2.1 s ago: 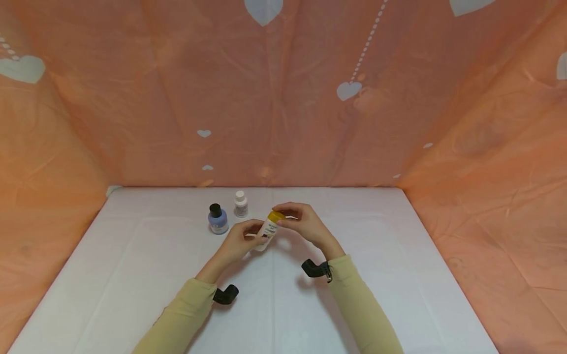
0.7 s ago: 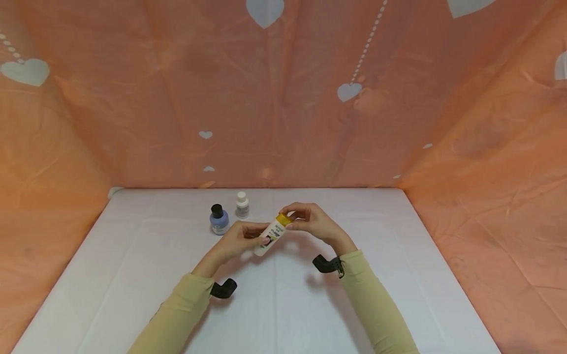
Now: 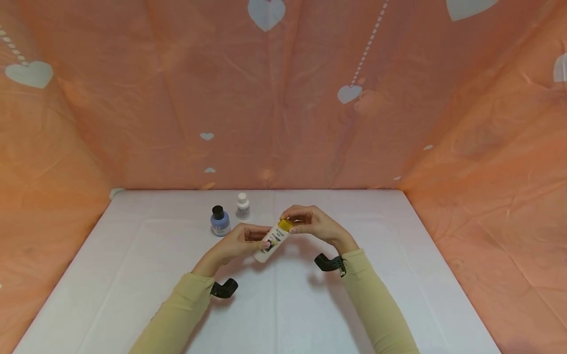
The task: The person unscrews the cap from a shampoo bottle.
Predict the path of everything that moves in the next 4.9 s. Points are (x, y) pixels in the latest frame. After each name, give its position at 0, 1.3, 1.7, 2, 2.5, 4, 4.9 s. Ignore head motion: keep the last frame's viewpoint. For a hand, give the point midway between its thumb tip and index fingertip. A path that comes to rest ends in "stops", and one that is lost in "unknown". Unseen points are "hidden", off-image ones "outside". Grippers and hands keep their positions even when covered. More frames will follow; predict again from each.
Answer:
yellow bottle cap: (285, 224) (281, 213) stops

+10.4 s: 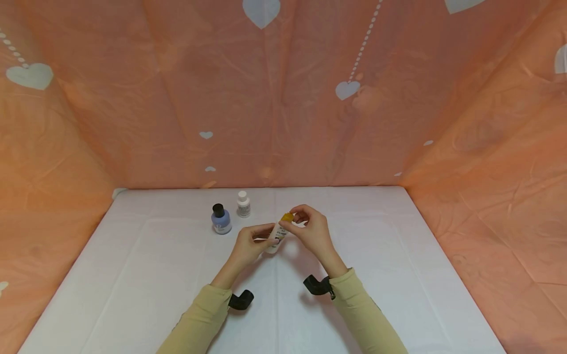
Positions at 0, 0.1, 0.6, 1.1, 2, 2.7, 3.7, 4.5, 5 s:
white shampoo bottle: (278, 237) (277, 237) (278, 237) (278, 238) (284, 213) (286, 209) stops
yellow bottle cap: (288, 217) (287, 217) (287, 218) (289, 218) (310, 207) (310, 210) (310, 212) stops
left hand: (273, 233) (273, 233) (274, 233) (274, 234) (281, 210) (283, 206) (286, 205) (275, 206) (263, 210)
right hand: (282, 219) (282, 219) (284, 220) (284, 220) (304, 209) (305, 210) (309, 214) (310, 215) (315, 217)

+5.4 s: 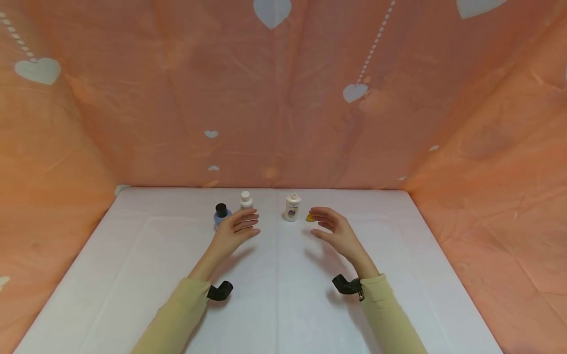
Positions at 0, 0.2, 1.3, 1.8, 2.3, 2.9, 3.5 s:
blue bottle with black cap: (221, 217) (221, 217) (221, 217) (223, 221) (223, 219) (230, 224) (244, 231)
left hand: (253, 220) (244, 224) (210, 221) (215, 220) (218, 221) (226, 225) (239, 232)
right hand: (307, 221) (294, 222) (237, 216) (226, 214) (222, 213) (228, 218) (241, 225)

